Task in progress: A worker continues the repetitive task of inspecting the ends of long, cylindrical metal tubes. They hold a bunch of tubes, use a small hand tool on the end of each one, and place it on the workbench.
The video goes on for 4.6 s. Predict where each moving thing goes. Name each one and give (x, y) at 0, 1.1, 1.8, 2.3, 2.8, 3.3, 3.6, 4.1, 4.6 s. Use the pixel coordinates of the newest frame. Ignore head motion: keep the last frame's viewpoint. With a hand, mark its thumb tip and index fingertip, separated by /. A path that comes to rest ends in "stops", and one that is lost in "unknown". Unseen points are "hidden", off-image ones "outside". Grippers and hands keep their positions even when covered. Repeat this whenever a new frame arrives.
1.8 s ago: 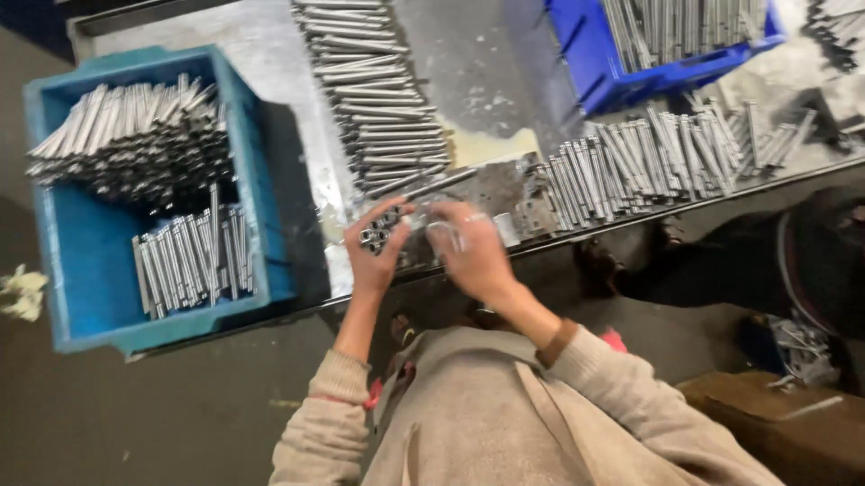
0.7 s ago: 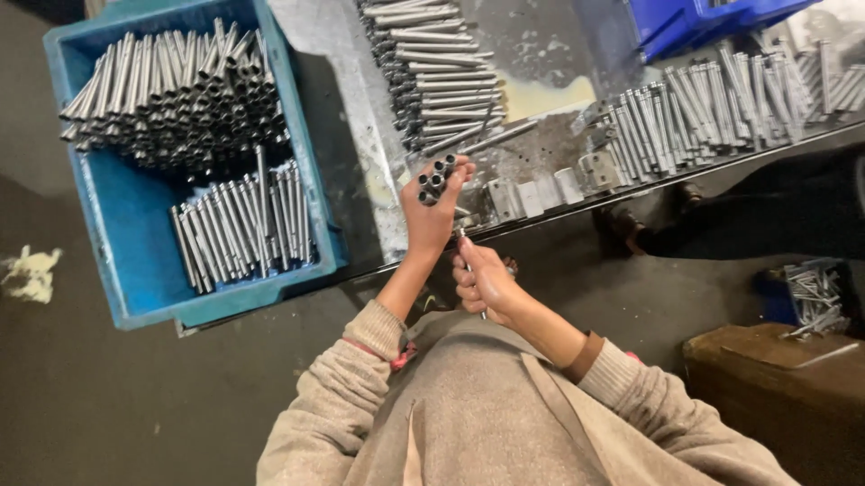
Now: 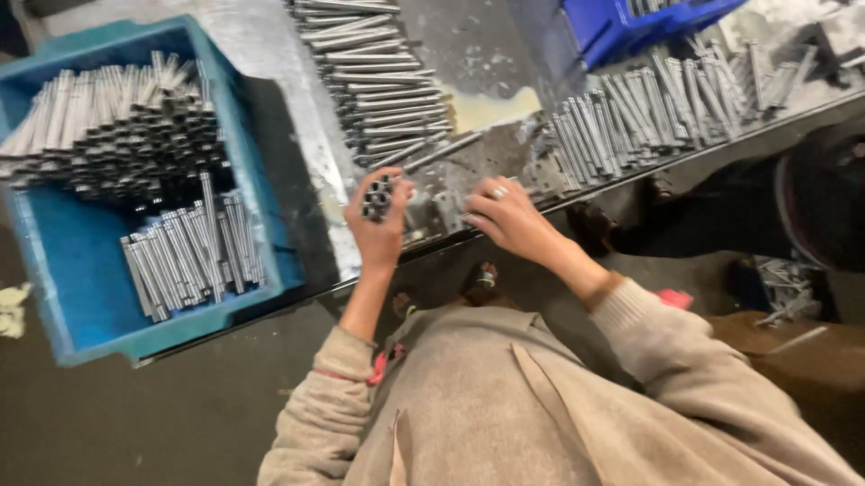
bunch of steel tubes: (378, 198) (396, 180) (389, 192) (378, 189) (380, 196) (396, 181) (394, 179) (384, 175) (367, 187)
steel tube: hidden (454, 242) (472, 241) (494, 190) hidden hidden hidden hidden hidden
steel tube: hidden hidden hidden hidden hidden (438, 256) (440, 261) (503, 188) (484, 186)
left hand: (406, 180)/(401, 169) (417, 160)/(422, 145) (407, 165)/(427, 165) (374, 170)/(408, 170) (379, 181)/(400, 162) (375, 166)/(419, 152) (387, 166)/(420, 144) (385, 177)/(394, 148) (341, 182)/(381, 170)
right hand: (468, 217)/(470, 214) (445, 226)/(441, 247) (477, 243)/(472, 254) (476, 206)/(477, 196) (599, 78)/(608, 49) (434, 233)/(423, 256) (430, 226)/(430, 254) (481, 200)/(480, 193) (456, 200)/(456, 196)

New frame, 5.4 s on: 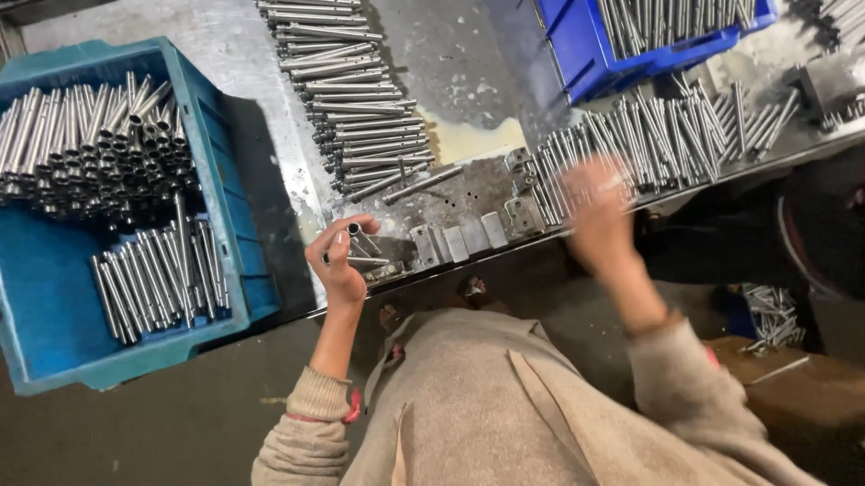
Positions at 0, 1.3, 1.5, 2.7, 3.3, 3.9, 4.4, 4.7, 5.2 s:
bunch of steel tubes: (355, 240) (391, 208) (393, 206) (333, 223) (331, 226) (332, 228) (338, 229) (338, 240) (327, 259)
steel tube: hidden (427, 289) (429, 292) (452, 255) (461, 248) (465, 259) (459, 249) hidden hidden
left hand: (343, 230)/(373, 218) (380, 181)/(414, 204) (383, 184)/(415, 199) (329, 231)/(337, 196) (332, 235)/(342, 200) (329, 228)/(342, 197) (328, 235)/(338, 200) (331, 240)/(340, 211) (313, 265)/(322, 231)
right hand: (573, 199)/(563, 184) (422, 267)/(415, 288) (420, 259)/(420, 286) (419, 281)/(427, 267) (427, 258)/(438, 246) (448, 269)/(445, 261) (433, 268)/(433, 257) (590, 144)/(640, 114) (599, 126)/(645, 99)

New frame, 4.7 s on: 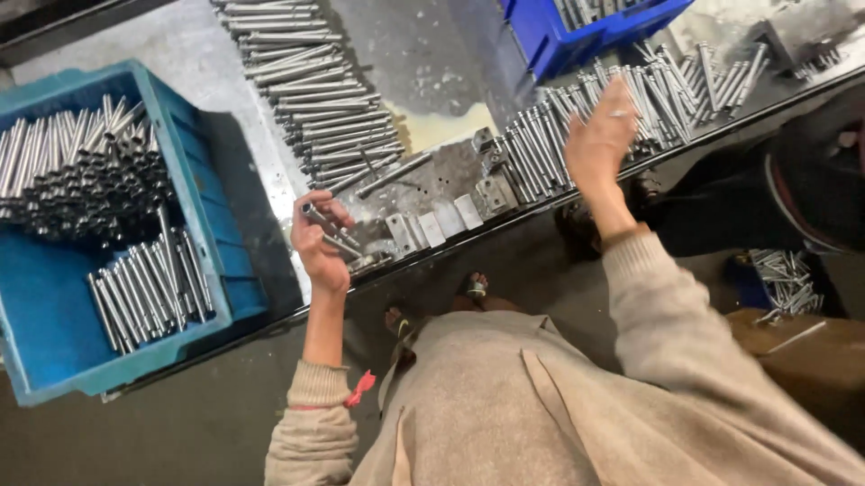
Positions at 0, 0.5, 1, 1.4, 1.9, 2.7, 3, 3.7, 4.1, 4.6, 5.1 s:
bunch of steel tubes: (328, 225) (319, 245) (324, 245) (348, 241) hidden hidden hidden hidden hidden hidden hidden
steel tube: hidden hidden hidden (359, 221) (395, 290) (449, 243) (440, 235) hidden hidden hidden hidden
steel tube: hidden hidden hidden hidden (354, 239) (342, 253) (334, 256) (413, 231) (401, 299) stops
left hand: (320, 225)/(328, 198) (305, 252)/(313, 219) (314, 245)/(325, 209) (328, 233)/(365, 194) (331, 211)/(377, 199) (319, 225)/(365, 215) (312, 231)/(352, 211) (360, 231)/(360, 201) (307, 219)/(366, 190) (318, 202)/(372, 187) (314, 202)/(368, 186)
right hand: (574, 113)/(620, 76) (580, 93)/(623, 61) (538, 125)/(582, 97) (361, 234)/(360, 229) (392, 276)/(387, 298) (443, 254)/(434, 246) (416, 248)/(420, 242) (400, 223)/(392, 196) (391, 275)/(383, 298) (386, 262)/(383, 287) (382, 256)/(390, 286)

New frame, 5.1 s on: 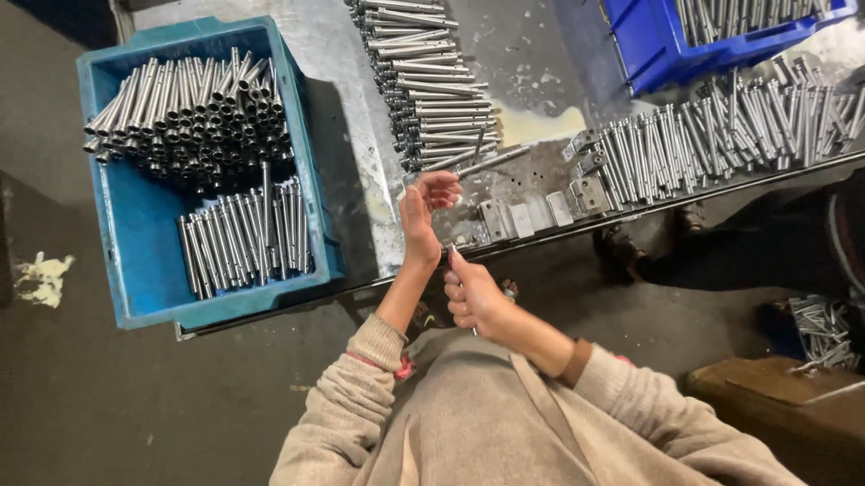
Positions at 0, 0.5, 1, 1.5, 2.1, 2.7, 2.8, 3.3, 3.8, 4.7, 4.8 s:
bunch of steel tubes: hidden hidden hidden hidden hidden hidden hidden (247, 252) (241, 261) (307, 240) (364, 239)
steel tube: (464, 289) (517, 251) (531, 223) hidden hidden hidden hidden hidden hidden hidden hidden
left hand: (405, 185)/(454, 178) (391, 187)/(446, 178) (390, 189)/(437, 178) (386, 187)/(425, 175) (372, 198)/(409, 181) (254, 216)/(171, 213) (270, 223)/(208, 218) (268, 237)/(209, 222) (267, 237)/(217, 243) (378, 261)/(332, 222) (413, 243)/(378, 210)
right hand: (452, 250)/(457, 280) (506, 257)/(504, 247) (506, 241)/(512, 235) (595, 183)/(609, 139) (591, 182)/(590, 169) (630, 157)/(646, 123) (608, 157)/(611, 127) (613, 172)/(618, 135) (611, 214)/(610, 209) (432, 268)/(426, 253) (418, 253)/(407, 226)

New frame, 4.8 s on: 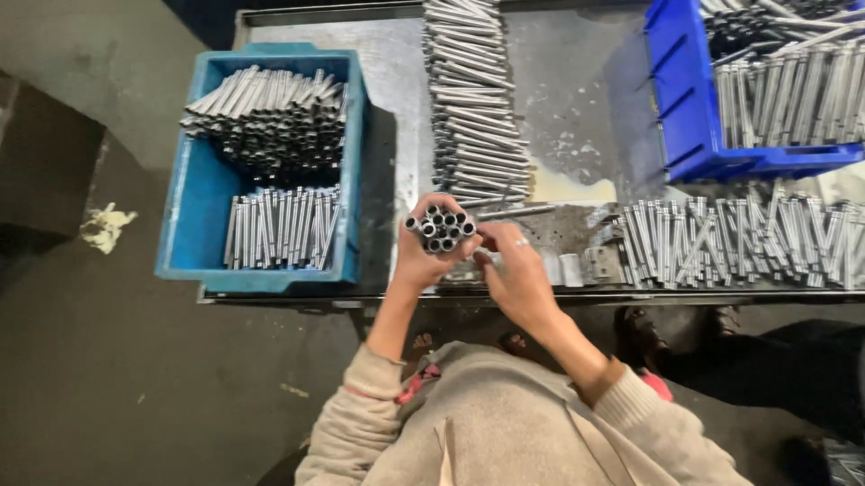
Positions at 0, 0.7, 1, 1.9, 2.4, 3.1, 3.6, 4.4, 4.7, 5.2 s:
bunch of steel tubes: (441, 228) (468, 228) (478, 242) (459, 241) (455, 247) (473, 245) (484, 237) (464, 252) (447, 246) (449, 249)
steel tube: hidden (550, 257) (484, 320) (556, 286) (724, 266) hidden hidden hidden hidden hidden
steel tube: hidden hidden hidden hidden hidden (563, 265) (495, 333) (557, 313) (547, 294) hidden
left hand: (482, 242)/(459, 205) (502, 244)/(492, 215) (505, 253)/(491, 218) (484, 237)/(470, 220) (486, 246)/(473, 232) (506, 247)/(488, 226) (515, 239)/(500, 219) (490, 253)/(475, 229) (479, 249)/(464, 234) (480, 250)/(468, 240)
right hand: (480, 256)/(478, 229) (537, 255)/(536, 256) (482, 304)/(465, 316) (535, 294)/(539, 288) (704, 252)/(707, 243) (564, 263)/(546, 276) (497, 291)/(487, 315) (534, 315)/(534, 301) (519, 297)/(523, 292) (699, 241)/(755, 224)

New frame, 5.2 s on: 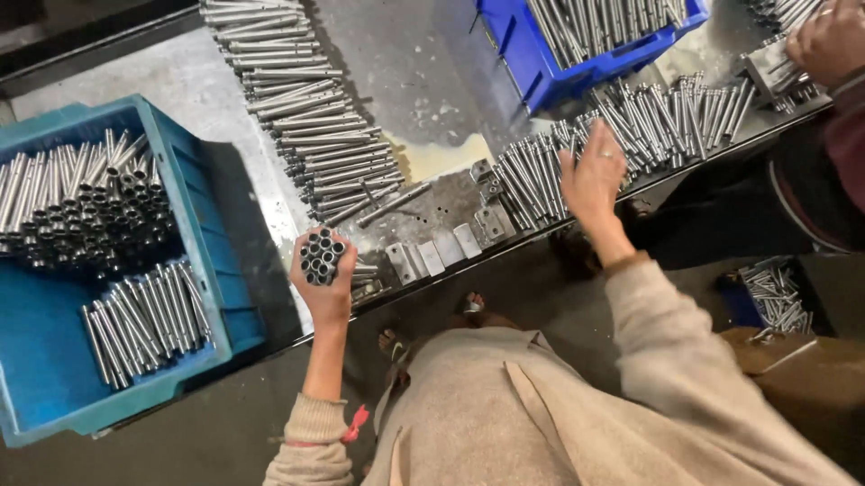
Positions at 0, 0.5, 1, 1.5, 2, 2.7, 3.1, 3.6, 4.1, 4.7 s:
bunch of steel tubes: (322, 257) (335, 256) (344, 235) (334, 254) (327, 260) (330, 264) (358, 246) (352, 234) (342, 247) (343, 238)
steel tube: hidden (400, 239) (400, 308) (366, 371) (443, 262) hidden hidden hidden hidden hidden
steel tube: hidden hidden hidden hidden hidden hidden (433, 225) (408, 311) (461, 235) (577, 151)
left hand: (354, 244)/(338, 240) (368, 241)/(346, 232) (372, 222)/(360, 216) (358, 239)/(351, 241) (354, 243)/(347, 242) (359, 243)/(346, 238) (390, 236)/(376, 227) (381, 222)/(368, 220) (373, 235)/(356, 229) (370, 227)/(356, 223)
right hand: (560, 152)/(597, 119) (399, 243)/(395, 237) (394, 289)/(392, 312) (358, 387)/(383, 371) (426, 273)/(421, 266) (568, 148)/(599, 113) (425, 212)/(425, 228) (394, 280)/(397, 306) (446, 242)/(440, 230) (564, 148)/(564, 137)

